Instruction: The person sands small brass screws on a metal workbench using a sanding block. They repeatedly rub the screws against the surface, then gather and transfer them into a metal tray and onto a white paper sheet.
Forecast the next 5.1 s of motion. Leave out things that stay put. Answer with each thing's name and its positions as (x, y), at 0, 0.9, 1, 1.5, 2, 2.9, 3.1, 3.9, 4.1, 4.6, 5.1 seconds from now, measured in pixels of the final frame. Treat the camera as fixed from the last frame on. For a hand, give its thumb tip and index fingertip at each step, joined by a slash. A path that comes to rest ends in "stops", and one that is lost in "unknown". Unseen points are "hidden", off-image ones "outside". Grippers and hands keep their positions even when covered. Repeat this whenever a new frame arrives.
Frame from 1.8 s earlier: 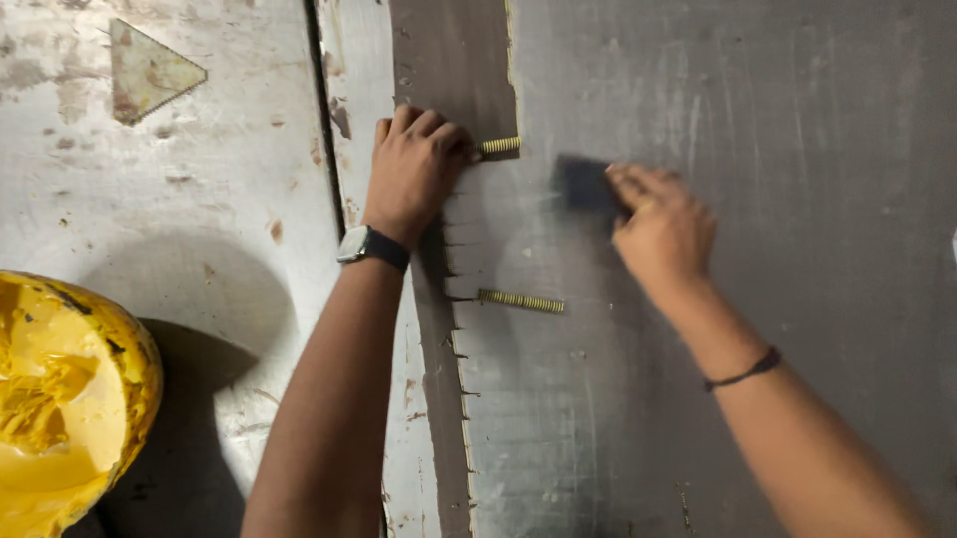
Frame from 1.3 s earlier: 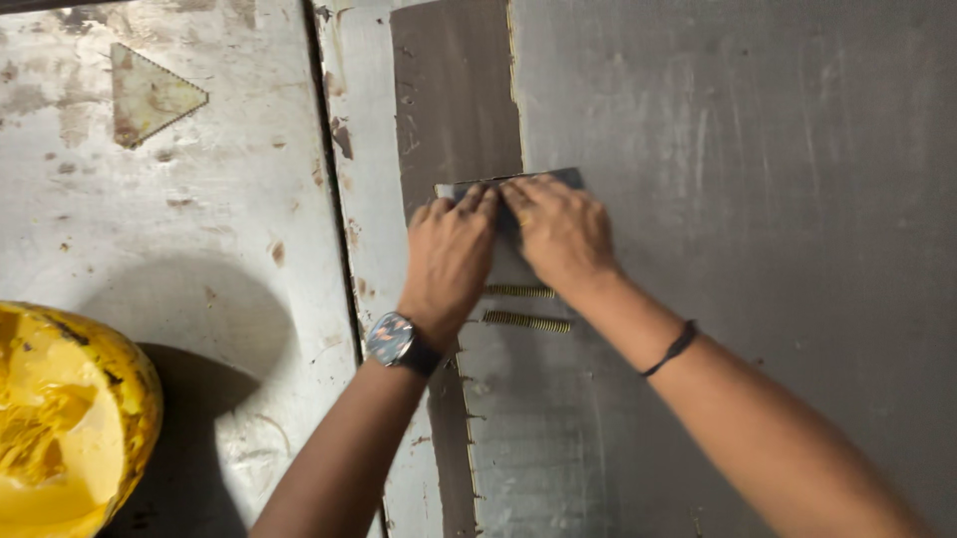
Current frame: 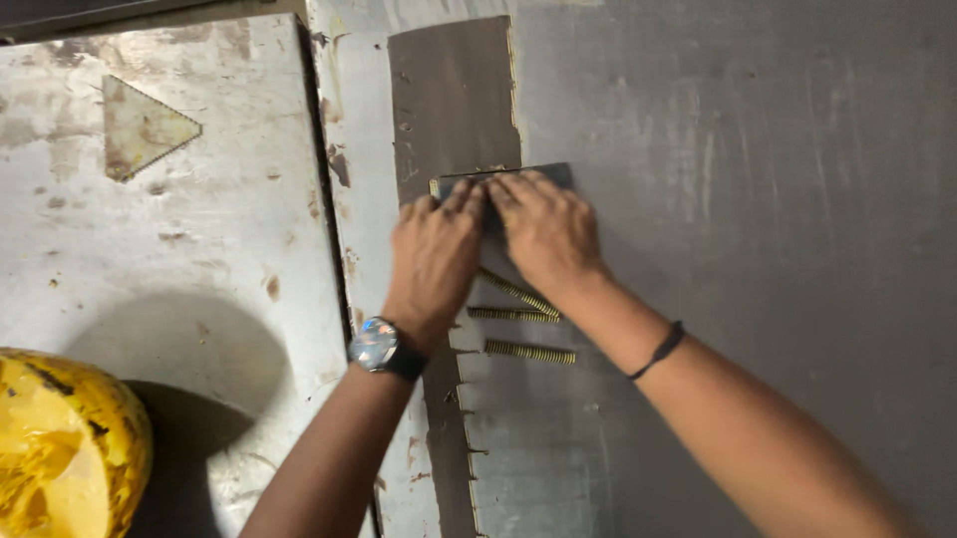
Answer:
dark rectangular metal scraper: (502, 197) (627, 180) (628, 168) (491, 164) (485, 138) (484, 128) (480, 107) (513, 99) (488, 98) (468, 76) (678, 179)
yellow striped roll: hidden (500, 130) (503, 150) hidden hidden hidden hidden (489, 153) stops
yellow striped roll: hidden hidden hidden (476, 131) (471, 97) hidden hidden hidden hidden hidden (523, 108)
bunch of yellow striped rolls: hidden hidden hidden hidden hidden hidden hidden hidden hidden (468, 40) (672, 136)
left hand: (463, 220)/(477, 179) (485, 139)/(474, 124) (479, 155)/(479, 124) (448, 188)/(463, 152) (422, 139)/(441, 90) (442, 141)/(454, 121) (444, 112)/(457, 101) (479, 129)/(479, 67) (456, 94)/(465, 88) (437, 68)/(446, 52) (608, 97)/(611, 71)
right hand: (506, 201)/(496, 183) (644, 209)/(631, 160) (644, 198)/(630, 151) (496, 169)/(487, 149) (502, 143)/(482, 115) (484, 135)/(480, 119) (480, 102)/(478, 86) (557, 105)/(536, 86) (484, 97)/(482, 83) (503, 75)/(485, 52) (697, 201)/(682, 161)

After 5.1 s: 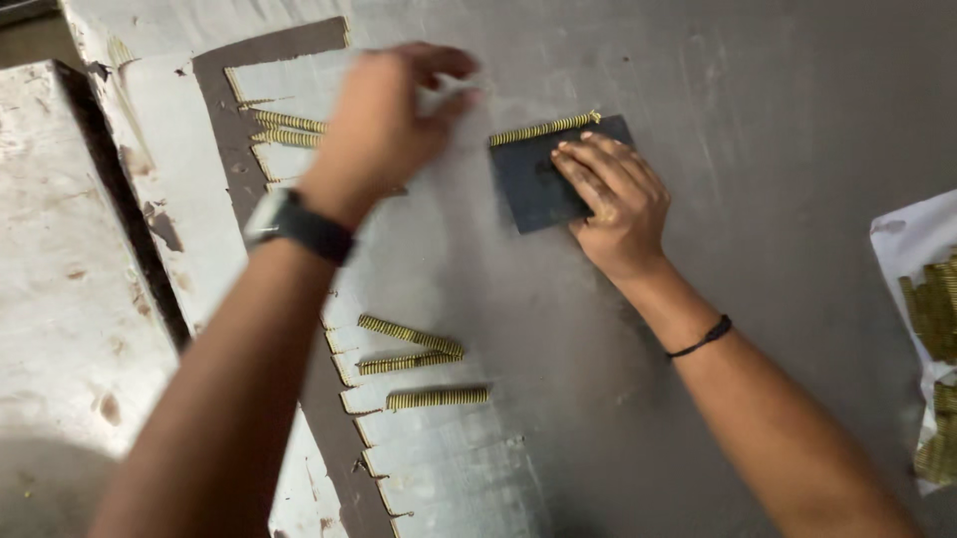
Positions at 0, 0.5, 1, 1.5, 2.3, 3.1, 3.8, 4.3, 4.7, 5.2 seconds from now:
dark rectangular metal scraper: (559, 173) (537, 192) (542, 174) (540, 166) (538, 157) (539, 152) (532, 138) (632, 344) (695, 517) (795, 532)
yellow striped roll: (325, 194) (325, 194) (325, 194) (325, 194) (349, 189) hidden hidden hidden hidden hidden
yellow striped roll: (296, 139) (296, 139) (296, 139) (296, 139) (296, 139) (350, 142) hidden hidden hidden hidden
bunch of yellow striped rolls: (544, 129) (505, 125) (318, 72) (324, 90) (329, 162) (327, 102) (401, 532) outside outside outside
left hand: (466, 98)/(463, 69) (511, 111)/(506, 106) (322, 119)/(322, 75) (316, 109)/(319, 83) (337, 171)/(331, 148) (346, 147)/(318, 116) (395, 503)/(414, 472) outside outside outside/(654, 494)
right hand: (583, 192)/(559, 154) (544, 201)/(545, 188) (570, 190)/(547, 173) (575, 179)/(548, 168) (570, 179)/(547, 162) (566, 179)/(545, 157) (550, 158)/(538, 141) (640, 360)/(636, 335) (713, 530)/(702, 513) outside

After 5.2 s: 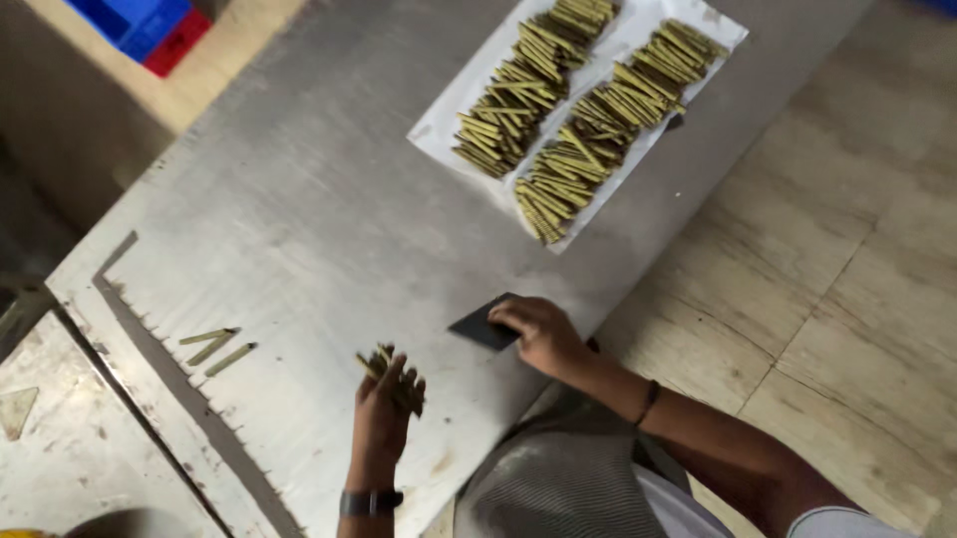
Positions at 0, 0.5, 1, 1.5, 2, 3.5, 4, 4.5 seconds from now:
dark rectangular metal scraper: (489, 323) (682, 202) (619, 231) (593, 308) (360, 419) (231, 408) (258, 411) (288, 415)
bunch of yellow striped rolls: (392, 380) (487, 119) hidden hidden hidden hidden hidden hidden
pile of striped scraps and shavings: hidden hidden hidden hidden hidden (220, 387) (163, 366) (173, 355)
left hand: (399, 366)/(399, 353) (483, 130)/(486, 116) (409, 189)/(398, 164) outside outside (224, 423)/(217, 404) (148, 382)/(122, 382) (283, 430)/(289, 418)
right hand: (525, 329)/(495, 319) (698, 211)/(695, 198) (642, 238)/(630, 224) (615, 304)/(582, 314) (370, 398)/(343, 407) (207, 422)/(206, 415) unknown

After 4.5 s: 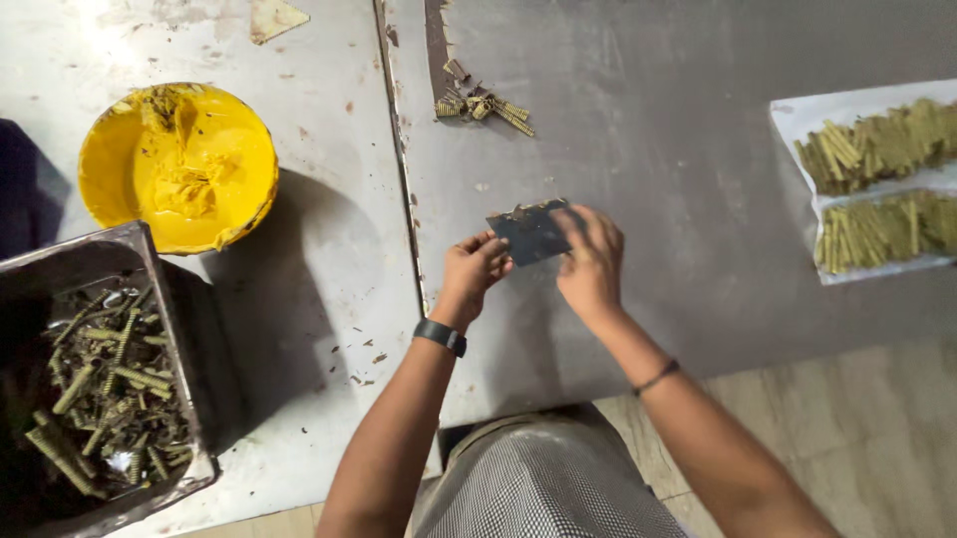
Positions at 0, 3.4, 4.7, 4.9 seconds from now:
dark rectangular metal scraper: (532, 233) (440, 90) (451, 98) (468, 206)
pile of striped scraps and shavings: (478, 102) (472, 125) (500, 229) (494, 237)
left hand: (503, 240)/(500, 235) (373, 188)/(344, 179) (370, 181)/(341, 170) (369, 181)/(339, 168)
right hand: (570, 251)/(564, 222) (453, 89)/(417, 60) (468, 122)/(443, 87) (478, 189)/(455, 173)

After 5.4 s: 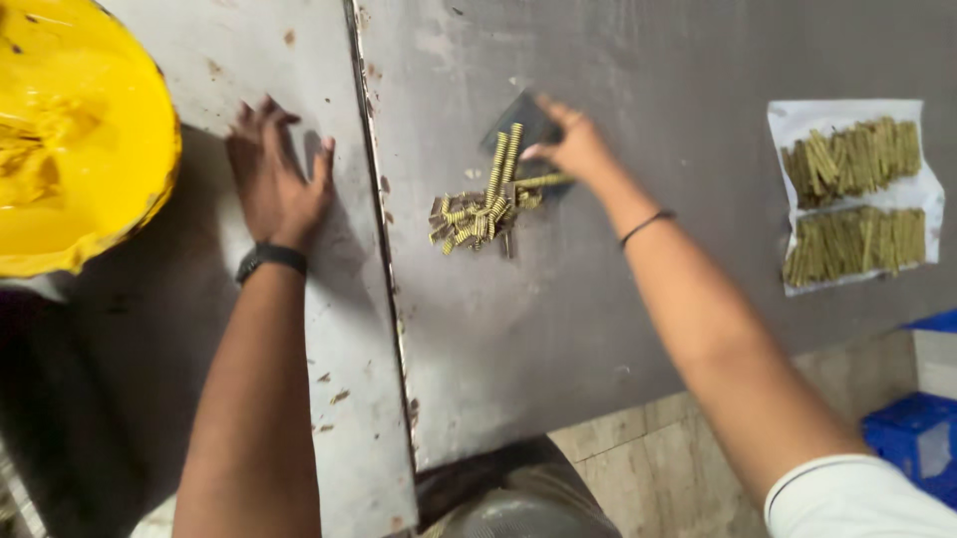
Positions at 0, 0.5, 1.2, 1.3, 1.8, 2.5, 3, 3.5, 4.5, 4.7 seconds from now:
dark rectangular metal scraper: (525, 140) (593, 256) (434, 239) (410, 225) outside outside (577, 357) (656, 319) (461, 295) (637, 259)
pile of striped scraps and shavings: (481, 209) (456, 260) (415, 246) (391, 242) outside stops
left hand: (337, 146)/(299, 119) (426, 248)/(390, 207) (438, 255)/(408, 224) (409, 254)/(374, 218) outside outside (145, 488)/(175, 449) (343, 380)/(290, 334) (409, 381)/(384, 354) (440, 373)/(418, 337)
right hand: (510, 155)/(526, 80) (588, 239)/(611, 221) (426, 254)/(430, 220) (400, 248)/(405, 208) outside (36, 351)/(30, 308) (587, 350)/(605, 332) (655, 307)/(687, 305) (479, 296)/(474, 256) (632, 259)/(649, 234)

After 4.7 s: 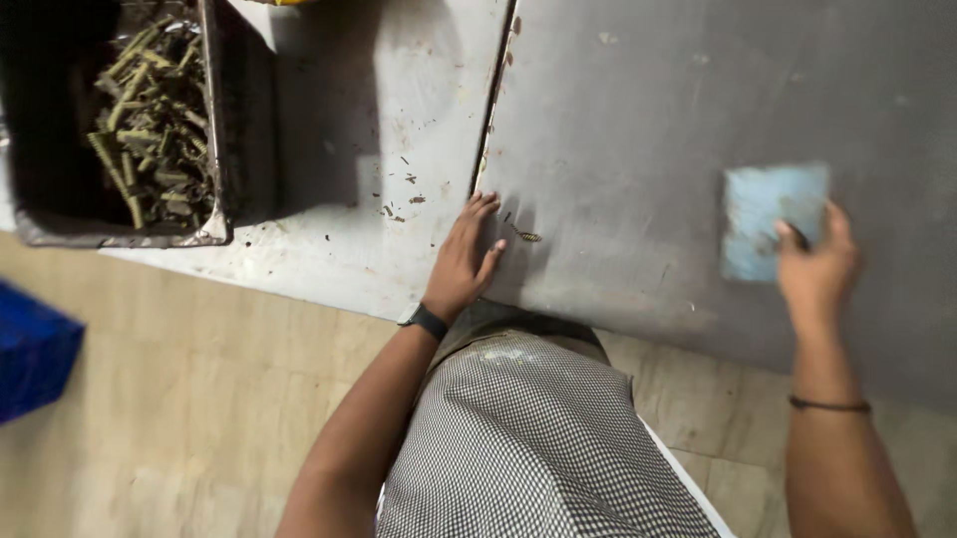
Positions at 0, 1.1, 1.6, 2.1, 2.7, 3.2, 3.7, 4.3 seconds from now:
dark rectangular metal scraper: (775, 223) (163, 107) (559, 250) outside outside outside outside outside
left hand: (500, 241)/(493, 201) (61, 166)/(12, 132) (400, 194)/(405, 161) (762, 351)/(777, 327) outside (940, 169)/(913, 164) (929, 152)/(893, 158) (860, 119)/(836, 123)
right hand: (766, 219)/(807, 197) (189, 128)/(161, 97) (555, 266)/(585, 239) outside outside outside outside outside

